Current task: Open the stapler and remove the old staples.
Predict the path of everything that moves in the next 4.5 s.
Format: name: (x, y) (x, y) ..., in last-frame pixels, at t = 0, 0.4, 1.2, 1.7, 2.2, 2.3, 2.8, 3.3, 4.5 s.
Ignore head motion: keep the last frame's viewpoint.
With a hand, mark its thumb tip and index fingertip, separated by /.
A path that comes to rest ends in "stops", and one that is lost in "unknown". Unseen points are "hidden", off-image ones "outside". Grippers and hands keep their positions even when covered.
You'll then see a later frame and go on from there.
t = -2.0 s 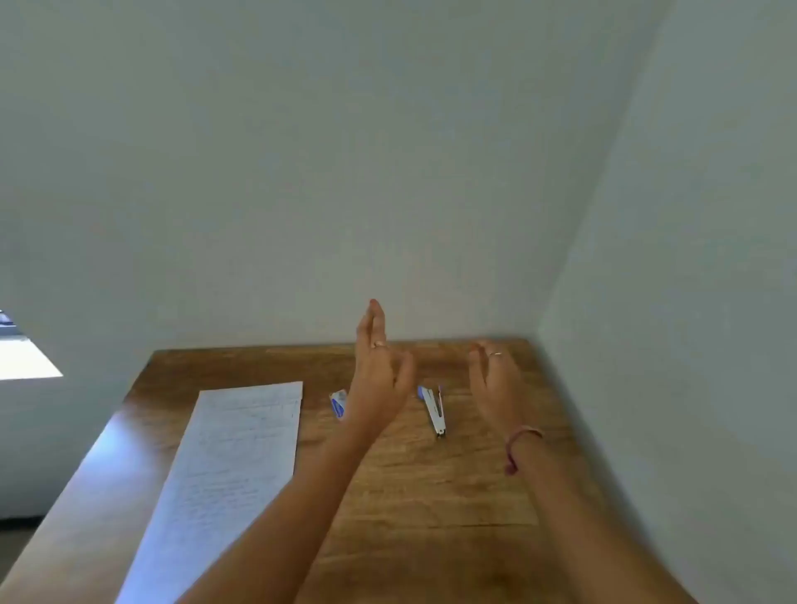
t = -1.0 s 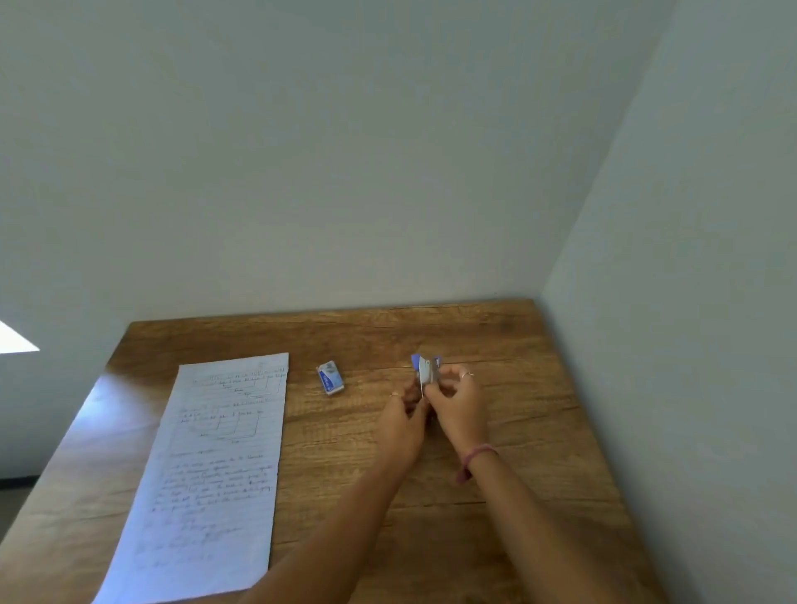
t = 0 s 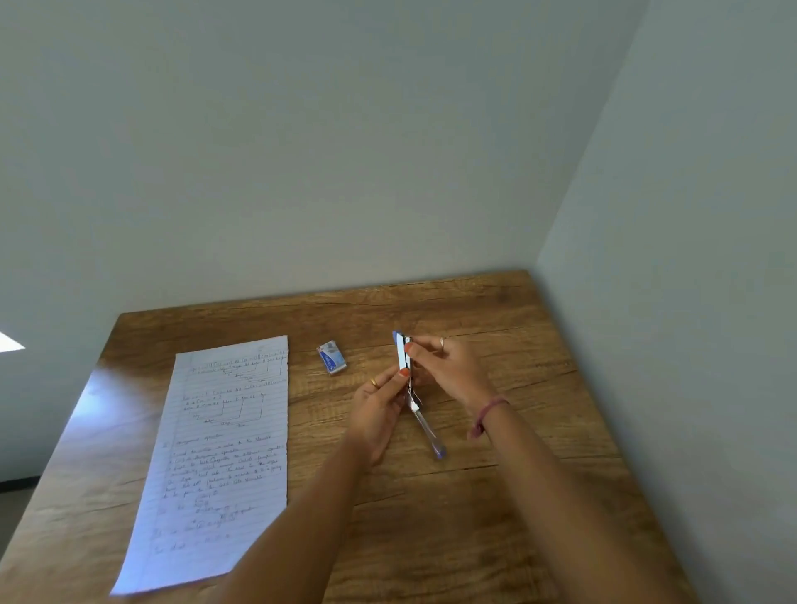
silver and blue stapler: (412, 394) (418, 405) (394, 380) (414, 410) (404, 407) stops
left hand: (407, 377)/(417, 368) (393, 371)/(397, 361) (363, 370)/(368, 364) (397, 390)/(421, 396) (409, 395)/(423, 397) stops
right hand: (406, 347)/(403, 342) (386, 370)/(392, 367) (438, 364)/(441, 358) (437, 357)/(431, 353) (424, 366)/(427, 356) (423, 367)/(424, 355) (423, 370)/(424, 363) (426, 370)/(425, 374) (423, 396)/(415, 372)

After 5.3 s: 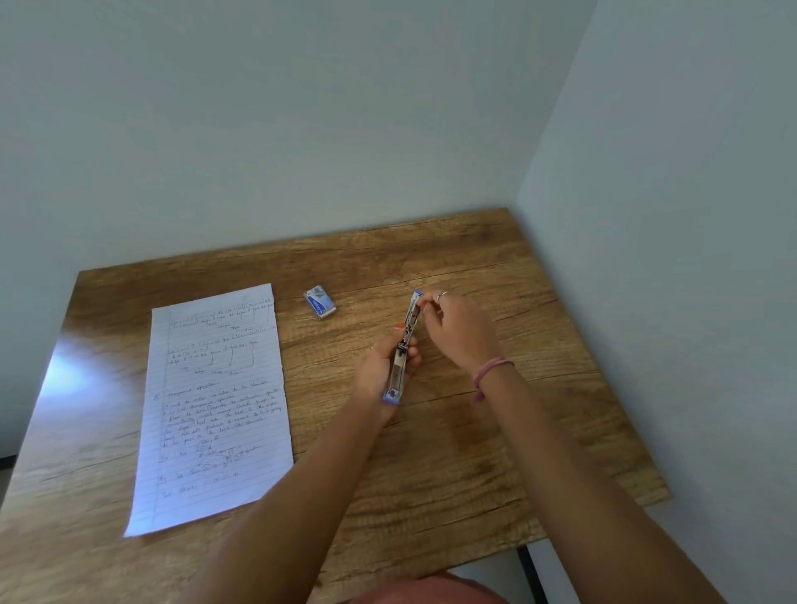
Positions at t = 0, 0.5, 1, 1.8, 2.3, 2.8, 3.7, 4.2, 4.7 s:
silver and blue stapler: (402, 347) (401, 345) (405, 347) (395, 355) (388, 346) (383, 359) (379, 355) (381, 358) (391, 330)
left hand: (404, 329)/(416, 331) (402, 328)/(415, 328) (406, 332)/(416, 335) (396, 331)/(414, 329) (398, 319)/(412, 327) (394, 334)/(413, 330) (393, 333)/(408, 328) (394, 334)/(410, 329) (399, 325)/(409, 310)
right hand: (426, 299)/(419, 304) (417, 306)/(413, 318) (406, 347)/(412, 324) (400, 336)/(396, 325) (390, 356)/(387, 345) (417, 320)/(407, 306) (417, 337)/(408, 320) (439, 328)/(428, 311) (424, 324)/(404, 323)

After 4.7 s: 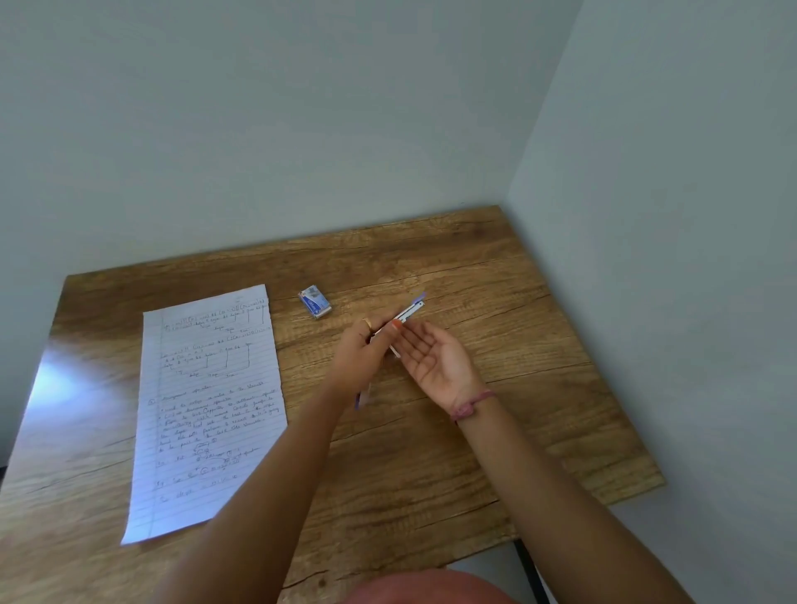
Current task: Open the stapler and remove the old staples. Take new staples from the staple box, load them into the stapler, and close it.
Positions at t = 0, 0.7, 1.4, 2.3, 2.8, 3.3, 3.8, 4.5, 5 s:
silver and blue stapler: (391, 325) (363, 329) (353, 358) (365, 324) (353, 329) stops
small blue staple box: (315, 301) (315, 301) (315, 301) (313, 299) (322, 305) (325, 335) (312, 347) (316, 350) (318, 363)
left hand: (395, 323)/(405, 307) (363, 312)/(372, 311) (348, 331)/(370, 329) (318, 305)/(294, 278) (341, 316)/(316, 287) (351, 351)/(317, 326) (314, 351)/(309, 342) (318, 349)/(315, 340) (364, 396)/(317, 343)
right hand: (420, 322)/(400, 320) (439, 310)/(408, 312) (427, 337)/(423, 334) (379, 353)/(396, 344) (390, 330)/(413, 315) (349, 336)/(349, 330) (347, 348)/(344, 340) (345, 356)/(348, 354) (348, 354)/(350, 355)

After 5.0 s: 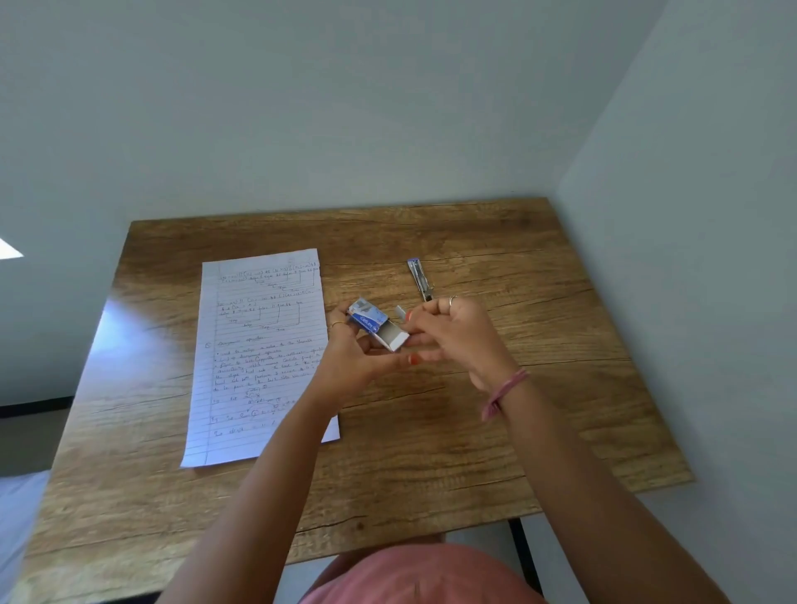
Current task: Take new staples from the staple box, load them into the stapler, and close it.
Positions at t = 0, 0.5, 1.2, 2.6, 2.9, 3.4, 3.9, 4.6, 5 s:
small blue staple box: (376, 323) (387, 327) (394, 330) (382, 339) (381, 337) (383, 337) (385, 341) (387, 344) (394, 341)
short strip of staples: (401, 311) (407, 317) (414, 324) hidden (412, 360) stops
left hand: (414, 359)/(370, 306) (405, 353)/(383, 313) (411, 354)/(387, 311) (375, 331)/(372, 337) (375, 330)/(370, 335) (376, 330)/(371, 334) (378, 333)/(373, 338) (379, 337)/(365, 320) (395, 342)/(387, 321)
right hand: (404, 317)/(405, 319) (412, 321)/(410, 322) (418, 331)/(418, 330) (403, 358)/(414, 332) (424, 343)/(430, 326) (469, 325)/(458, 308) (431, 323)/(429, 312) (412, 362)/(408, 331) (409, 353)/(409, 327)

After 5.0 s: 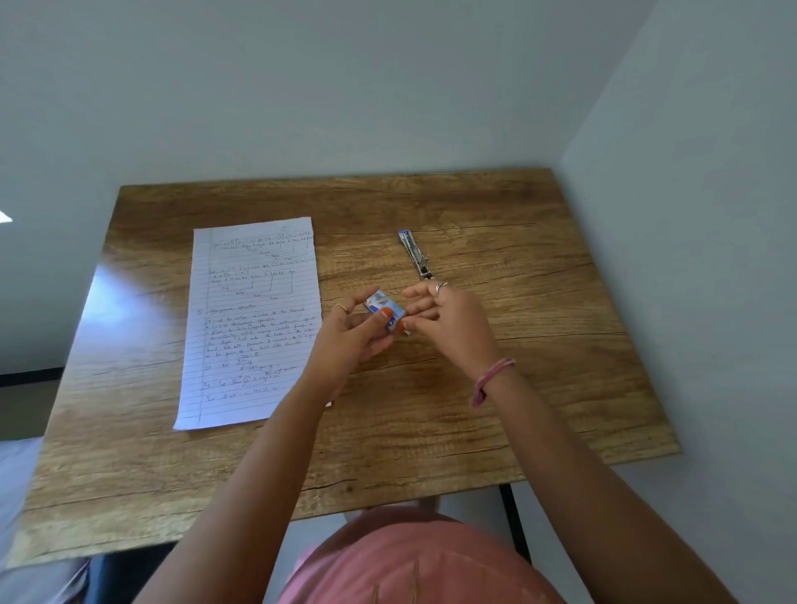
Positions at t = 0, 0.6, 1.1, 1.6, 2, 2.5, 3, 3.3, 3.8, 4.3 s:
silver and blue stapler: (418, 262) (418, 262) (418, 262) (432, 243) (440, 237) (459, 250) (446, 251) (432, 263) (422, 279) (422, 305)
small blue staple box: (386, 310) (366, 288) (377, 276) (373, 287) stops
short strip of staples: (406, 331) (402, 325) (416, 288) (440, 244) (449, 244) (475, 243) (474, 247) (463, 249) (468, 259) (461, 293)
left hand: (387, 311)/(380, 290) (383, 296)/(355, 263) (393, 278)/(367, 247) (442, 277)/(437, 280) (432, 287)/(432, 266) (434, 295)/(430, 253) (411, 280)/(386, 206) (432, 291)/(422, 256) (427, 302)/(429, 272) (428, 326)/(432, 293)
right hand: (402, 322)/(403, 296) (400, 322)/(406, 327) (420, 292)/(416, 272) (438, 252)/(437, 243) (448, 251)/(445, 245) (478, 251)/(474, 233) (468, 258)/(465, 236) (459, 256)/(463, 238) (463, 271)/(465, 253) (469, 287)/(458, 285)

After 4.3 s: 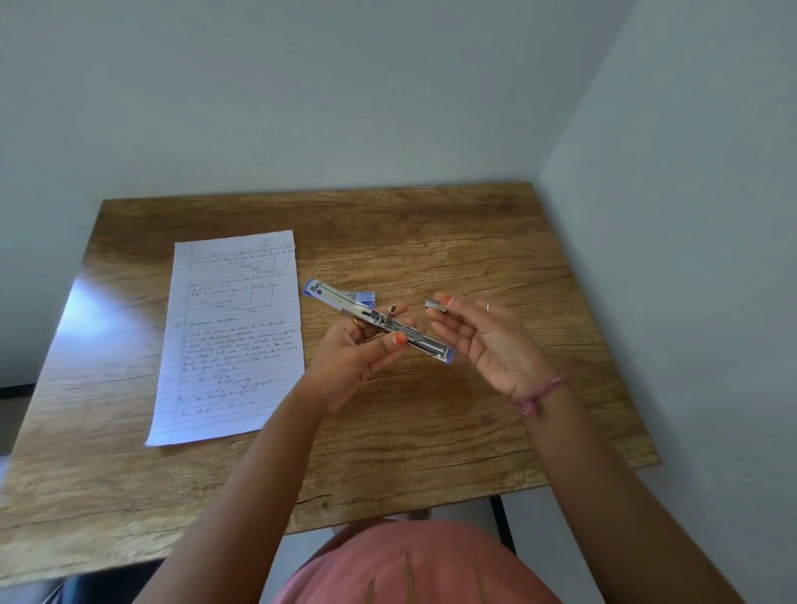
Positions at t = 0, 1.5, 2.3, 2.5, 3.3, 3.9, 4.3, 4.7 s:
silver and blue stapler: (380, 320) (387, 302) (390, 312) (388, 309) (385, 305) (398, 313) (396, 317) (393, 317)
short strip of staples: (435, 306) (417, 318) (414, 326) hidden hidden hidden hidden hidden
left hand: (402, 339)/(407, 306) (413, 327)/(410, 292) (403, 329)/(410, 304) (400, 327)/(408, 304) (391, 320)/(400, 300) (396, 326)/(409, 307) (394, 323)/(407, 301) (396, 325)/(366, 278)
right hand: (443, 300)/(433, 298) (419, 320)/(424, 306) (458, 322)/(416, 322) (461, 327)/(412, 320) (462, 332)/(410, 329) (448, 303)/(403, 290) (453, 331)/(412, 322) (432, 350)/(424, 314)

